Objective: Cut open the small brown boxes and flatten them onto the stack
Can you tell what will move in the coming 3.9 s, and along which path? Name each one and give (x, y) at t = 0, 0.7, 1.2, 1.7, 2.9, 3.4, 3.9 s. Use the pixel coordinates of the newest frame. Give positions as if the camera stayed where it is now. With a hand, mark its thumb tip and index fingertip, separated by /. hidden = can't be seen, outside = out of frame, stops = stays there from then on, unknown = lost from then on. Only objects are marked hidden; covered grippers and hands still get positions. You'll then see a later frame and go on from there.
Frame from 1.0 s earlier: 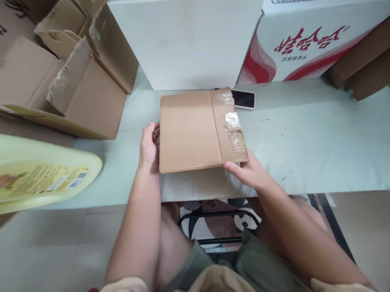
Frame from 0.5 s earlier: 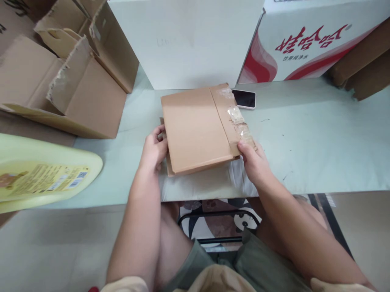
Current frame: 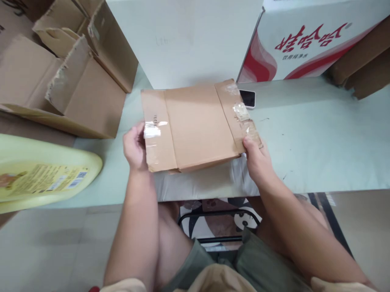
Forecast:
small brown cardboard box: (198, 127) (205, 127) (201, 139) (182, 132) hidden outside hidden
left hand: (138, 124)/(150, 127) (160, 129)/(167, 135) unknown
right hand: (242, 135)/(234, 132) (249, 131)/(241, 132) (252, 134)/(242, 133) (249, 131)/(243, 131) unknown

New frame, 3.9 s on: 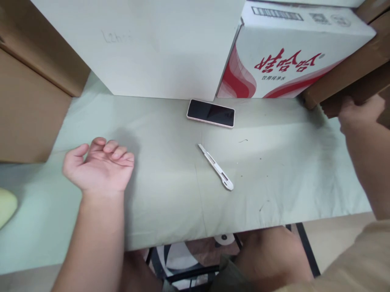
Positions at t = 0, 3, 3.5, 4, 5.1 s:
small brown cardboard box: hidden (371, 102) (386, 101) hidden (384, 80)
left hand: (86, 148)/(97, 146) (80, 149)/(92, 147) (78, 148)/(92, 146) (80, 148)/(92, 146) (64, 151)/(78, 149)

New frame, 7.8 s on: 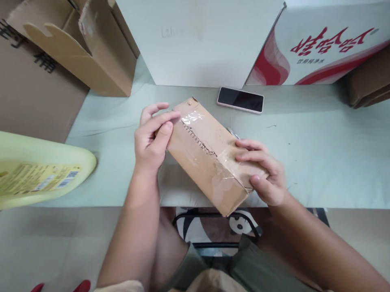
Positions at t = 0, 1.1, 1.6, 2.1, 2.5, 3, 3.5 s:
small brown cardboard box: (208, 154) (183, 121) (223, 134) (206, 161) (206, 161) (206, 161) (203, 156)
white utility knife: (234, 134) (234, 134) (234, 134) (234, 134) (234, 134) (234, 134) (243, 145)
right hand: (248, 179)/(236, 160) (250, 167)/(223, 148) (261, 163)/(245, 134) (236, 177)/(223, 164) (238, 173)/(224, 162) (240, 173)/(225, 162) (247, 152)/(248, 141)

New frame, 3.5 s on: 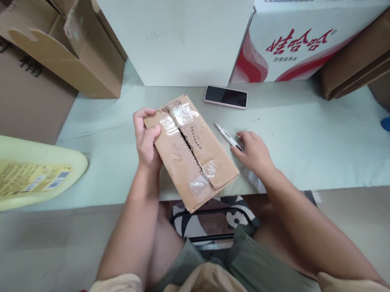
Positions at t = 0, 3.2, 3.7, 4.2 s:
small brown cardboard box: (191, 151) (191, 148) (202, 145) (197, 125)
left hand: (160, 129)/(150, 116) (158, 121)/(165, 128) (161, 126)/(154, 132) (143, 127)/(155, 126)
right hand: (234, 146)/(235, 135) (228, 166)/(224, 133) (259, 142)/(253, 132) (227, 158)/(227, 144)

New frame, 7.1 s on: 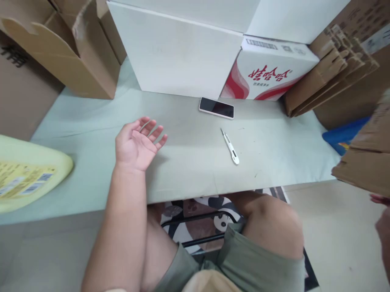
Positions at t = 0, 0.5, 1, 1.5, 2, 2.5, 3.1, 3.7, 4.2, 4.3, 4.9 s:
small brown cardboard box: (70, 55) (70, 55) (70, 55) (70, 55) (70, 50) (185, 147) (188, 154) (175, 151) (191, 111) (191, 112) (201, 138)
left hand: (141, 121)/(144, 122) (141, 118)/(145, 124) (125, 119)/(129, 125) (86, 121)/(96, 128) (75, 118)/(91, 130) (47, 115)/(76, 113) (145, 116)/(150, 117) (132, 120)/(143, 115) unknown

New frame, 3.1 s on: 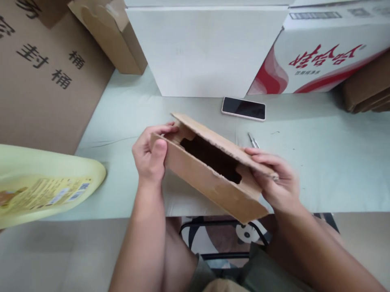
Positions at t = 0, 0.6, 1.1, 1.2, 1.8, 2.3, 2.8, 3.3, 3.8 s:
small brown cardboard box: (210, 166) (195, 159) (214, 116) (213, 115) (224, 144) (210, 158) (210, 159) (210, 158) (212, 156)
white utility knife: (253, 142) (253, 142) (253, 142) (253, 142) (253, 142) (253, 142) (253, 142) (253, 142) (267, 143)
left hand: (162, 135)/(169, 130) (152, 132)/(162, 126) unknown
right hand: (252, 173)/(249, 161) (267, 156)/(248, 161) (264, 177)/(256, 146) (265, 177)/(261, 143) (270, 180)/(260, 174) (254, 191)/(249, 189) (257, 183)/(253, 189) (271, 157)/(271, 153) (269, 154)/(268, 144)

